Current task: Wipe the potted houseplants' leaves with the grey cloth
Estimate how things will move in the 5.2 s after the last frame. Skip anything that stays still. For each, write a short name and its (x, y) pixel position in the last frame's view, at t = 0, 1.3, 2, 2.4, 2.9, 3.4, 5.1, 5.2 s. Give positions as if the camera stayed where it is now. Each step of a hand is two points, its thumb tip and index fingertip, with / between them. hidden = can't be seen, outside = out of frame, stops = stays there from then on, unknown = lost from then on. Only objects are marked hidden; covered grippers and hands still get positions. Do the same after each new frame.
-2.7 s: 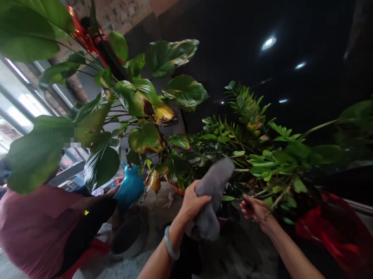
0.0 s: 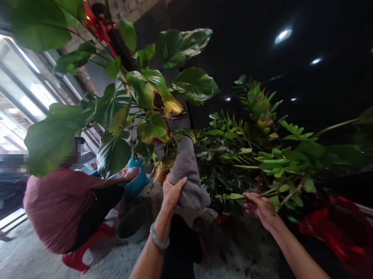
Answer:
grey cloth: (188, 175) (220, 199) (220, 219) (222, 173) (184, 163) (185, 172) (230, 215) (232, 216)
left hand: (187, 178)/(181, 174) (219, 197)/(216, 186) (220, 209)/(217, 198) (220, 173)/(214, 167) (183, 165)/(177, 162) (182, 167)/(179, 166) (230, 202)/(226, 194) (231, 200)/(226, 193)
right hand: (244, 195)/(244, 195) (246, 194)/(248, 196) (260, 221)/(258, 215) (284, 249)/(279, 254) (284, 250)/(281, 257) (278, 252)/(274, 255) unknown

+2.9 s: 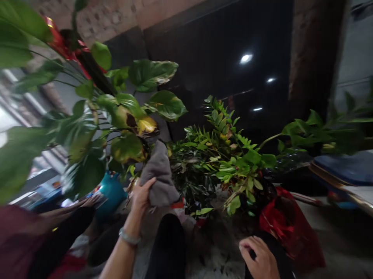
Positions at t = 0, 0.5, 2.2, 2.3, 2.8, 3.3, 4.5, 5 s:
grey cloth: (159, 177) (159, 186) (199, 220) (199, 221) (197, 195) (204, 204) (199, 192) (197, 201)
left hand: (158, 180)/(152, 177) (156, 182)/(154, 181) (198, 209)/(196, 202) (198, 207)/(196, 201) (186, 195)/(192, 197) (183, 208)/(182, 208) (185, 207)/(187, 201) (190, 205)/(190, 200)

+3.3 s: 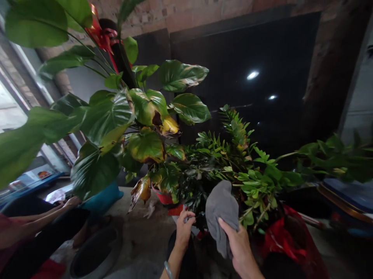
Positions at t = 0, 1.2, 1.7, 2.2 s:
grey cloth: (222, 215) (222, 202) (224, 212) (219, 234)
left hand: (195, 217)/(194, 217) (198, 216)/(199, 210) (203, 215)/(202, 208) (196, 213)/(195, 206)
right hand: (219, 212)/(221, 212) (220, 202)/(220, 202) (224, 210)/(222, 208) (221, 222)/(220, 222)

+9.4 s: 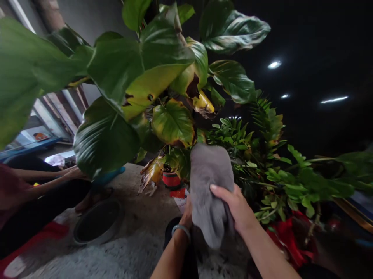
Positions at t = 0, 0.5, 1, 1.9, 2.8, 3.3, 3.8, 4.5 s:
grey cloth: (211, 192) (210, 206) (237, 224) (235, 226) (213, 194) (204, 196) (216, 209) (260, 187)
right hand: (209, 189)/(211, 186) (209, 200)/(209, 195) (237, 209)/(238, 205) (238, 206)/(236, 209) (217, 187)/(218, 188) (207, 189)/(209, 186) (216, 201)/(217, 196) (263, 185)/(263, 185)

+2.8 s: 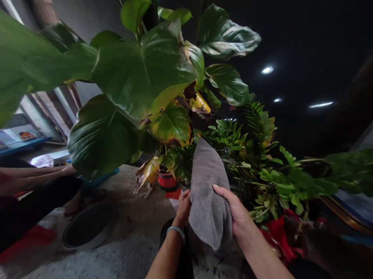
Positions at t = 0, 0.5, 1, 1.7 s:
grey cloth: (209, 194) (200, 196) (212, 208) (253, 186)
right hand: (212, 187)/(214, 188) (203, 189)/(205, 186) (212, 201)/(212, 196) (257, 185)/(257, 184)

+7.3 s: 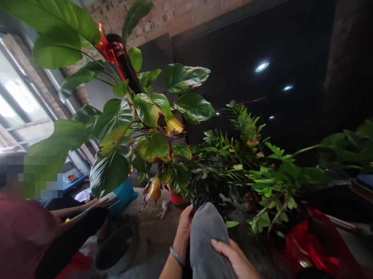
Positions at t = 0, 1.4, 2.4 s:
grey cloth: (209, 242) (217, 235) (219, 185)
right hand: (215, 233)/(214, 233) (269, 181)/(263, 179) (264, 193)/(253, 188)

